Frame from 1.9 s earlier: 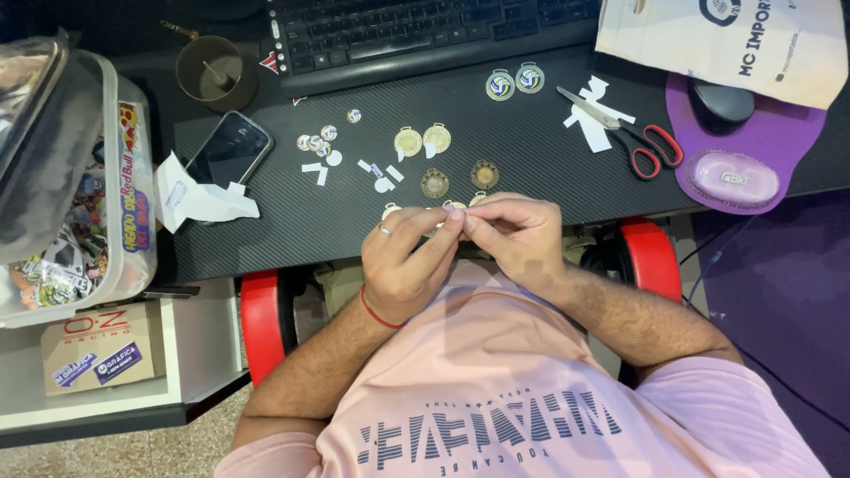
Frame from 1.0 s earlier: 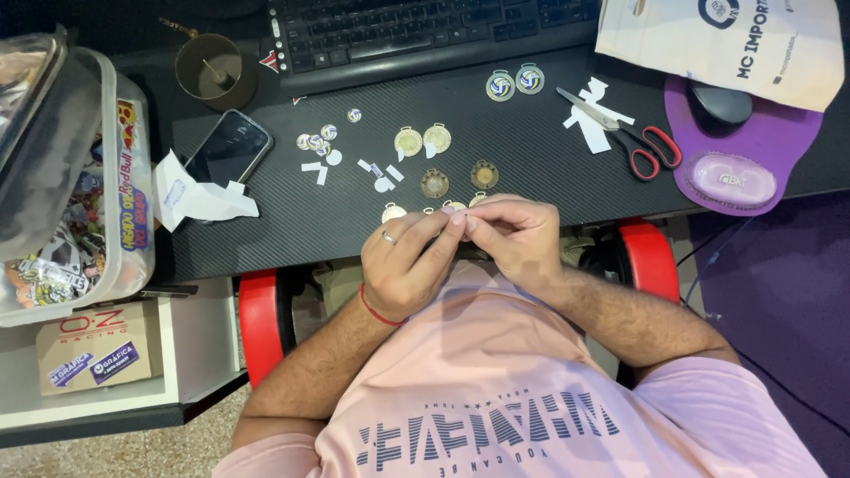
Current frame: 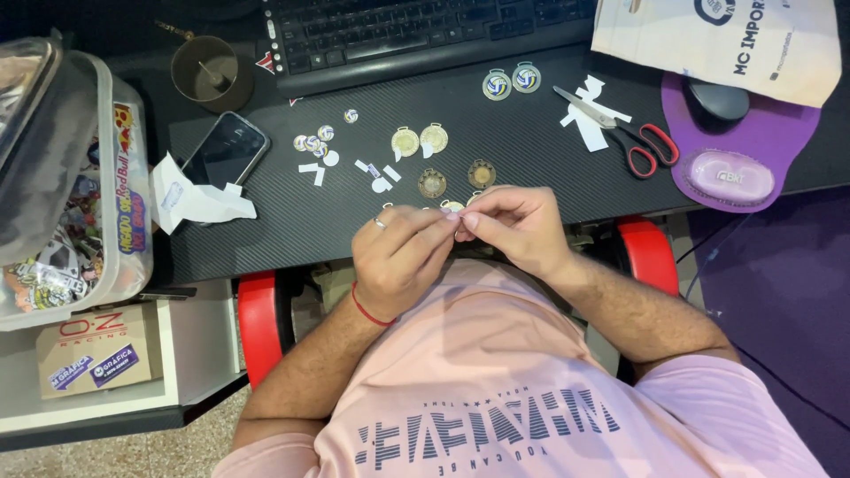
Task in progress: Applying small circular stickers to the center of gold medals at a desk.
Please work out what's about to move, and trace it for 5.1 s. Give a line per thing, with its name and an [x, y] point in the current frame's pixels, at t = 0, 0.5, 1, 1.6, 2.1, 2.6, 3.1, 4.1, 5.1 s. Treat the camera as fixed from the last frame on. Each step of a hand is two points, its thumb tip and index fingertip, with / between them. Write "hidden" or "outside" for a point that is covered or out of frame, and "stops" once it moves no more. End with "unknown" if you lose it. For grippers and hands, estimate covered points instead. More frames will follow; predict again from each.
bronze medal: [481, 174] [481, 174] [481, 174] [481, 174] [481, 174] [482, 173] [474, 178] [463, 193] [461, 196]
small purple rectangular sticker: [458, 215] [457, 217] [457, 222] [462, 196] [481, 200] [511, 151] [480, 188] [464, 195] [462, 197]
white sticker backing strip: hidden hidden [461, 218] [568, 122] [571, 120] hidden hidden hidden hidden
left hand: [452, 225]/[457, 225] [455, 230]/[460, 227] [453, 224]/[455, 223] [448, 204]/[456, 196] [470, 207]/[477, 194] [484, 184]/[478, 159] [464, 180]/[469, 162] [456, 200]/[458, 180] [457, 202]/[459, 183]
right hand: [465, 217]/[459, 219] [464, 221]/[458, 223] [463, 224]/[460, 217] [576, 121]/[576, 115] [483, 198]/[487, 197] [518, 154]/[520, 153] [490, 189]/[491, 184] [475, 198]/[473, 196] [472, 199]/[474, 198]

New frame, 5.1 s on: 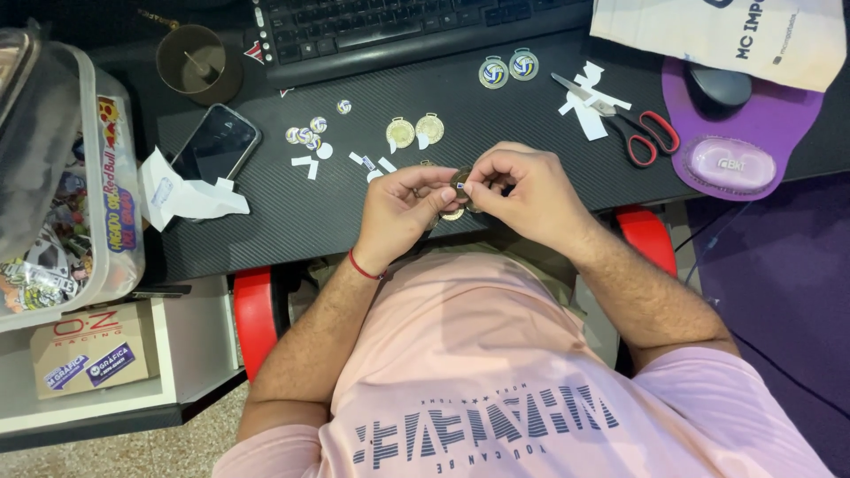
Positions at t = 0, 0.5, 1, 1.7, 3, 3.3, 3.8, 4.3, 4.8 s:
bronze medal: [460, 185] [460, 184] [461, 181] [456, 172] [457, 170] [453, 169] [446, 167] [454, 174] [507, 104]
small purple rectangular sticker: [461, 186] [458, 186] [458, 184] [456, 173] [458, 172] [454, 169] hidden hidden hidden
left hand: [455, 190]/[457, 171] [454, 191]/[455, 170] [454, 190]/[454, 171] [443, 180]/[440, 159] [442, 175]/[440, 157] [452, 180]/[444, 158] [433, 173]/[442, 160] [440, 181]/[450, 172] [417, 167]/[425, 160]
right hand: [471, 188]/[473, 187] [468, 186]/[472, 185] [466, 183]/[476, 175] [470, 187]/[466, 157] [472, 169]/[465, 151] [466, 178]/[464, 160] [462, 180]/[457, 157] [468, 172]/[468, 155] [520, 100]/[517, 93]

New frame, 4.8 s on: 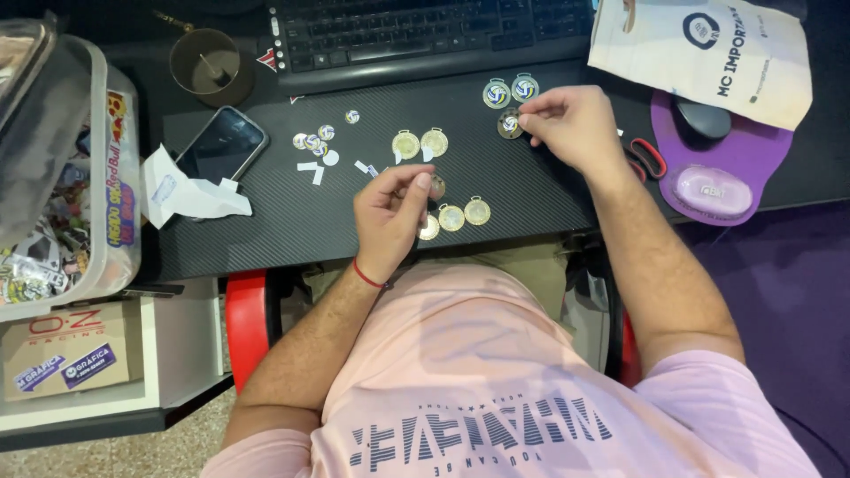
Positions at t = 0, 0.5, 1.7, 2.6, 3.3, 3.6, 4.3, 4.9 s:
small rectangular sticker with white backing: hidden hidden hidden hidden hidden [372, 227] [436, 200] [441, 199]
small white paper scrap: [428, 154] [428, 154] [564, 128] [539, 121] stops
left hand: [425, 178]/[432, 172] [340, 171]/[341, 160] [407, 151]/[400, 166] [374, 196]/[379, 187] [359, 259]/[352, 242] [369, 228]/[367, 215] [432, 204]/[432, 190] [437, 211]/[443, 203]
right hand: [521, 121]/[519, 115] [502, 129]/[500, 119] [563, 135]/[558, 115] [533, 154]/[526, 148] [508, 181]/[503, 175] [473, 197]/[463, 191] [440, 206]/[435, 207] [445, 199]/[438, 207]

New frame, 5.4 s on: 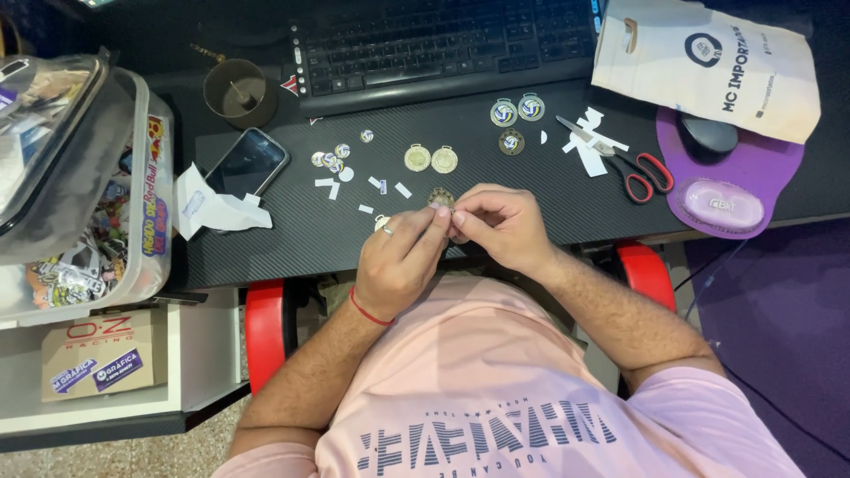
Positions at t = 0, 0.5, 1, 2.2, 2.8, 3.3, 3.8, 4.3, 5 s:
red and black scissors: [618, 159] [618, 159] [618, 159] [614, 161] [675, 100] [482, 216] [479, 215] [480, 219] [625, 157]
small rectangular sticker with white backing: [449, 212] [449, 214] [450, 212] [430, 196] [429, 198] [426, 191] [424, 188] [428, 190] [437, 201]
left hand: [445, 222]/[453, 211] [445, 223]/[450, 220] [450, 222]/[444, 213] [426, 204]/[427, 202] [425, 207]/[426, 203] [424, 197]/[428, 195] [420, 194]/[425, 193] [423, 195]/[428, 195] [432, 209]/[430, 203]
right hand: [453, 212]/[446, 217] [453, 219]/[447, 222] [456, 214]/[453, 218] [631, 191]/[639, 177] [729, 122]/[725, 78] [490, 256]/[505, 227] [485, 253]/[503, 226] [481, 251]/[502, 228] [632, 195]/[656, 151]

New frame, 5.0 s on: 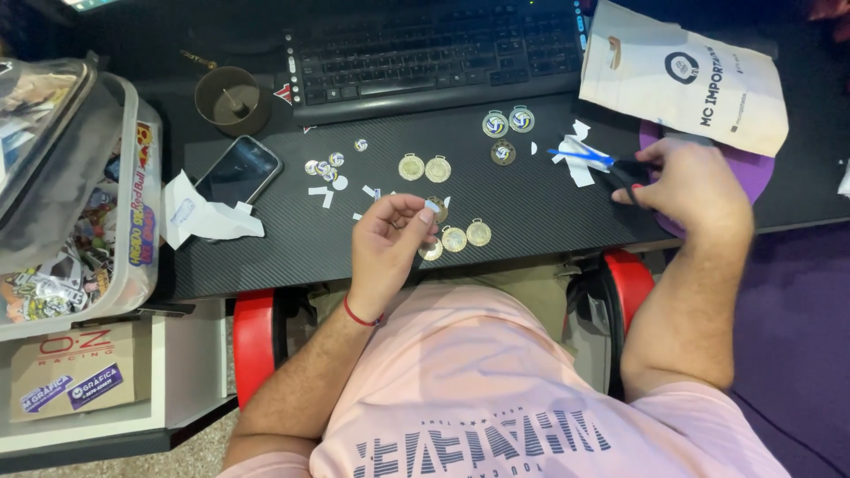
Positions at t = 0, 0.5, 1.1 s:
small rectangular sticker with white backing: [432, 206] [441, 212] [468, 257]
left hand: [427, 213]/[425, 207] [434, 220]/[442, 212] [453, 266]/[460, 250]
right hand: [618, 201]/[639, 159] [607, 197]/[630, 145] [470, 250]/[467, 251]

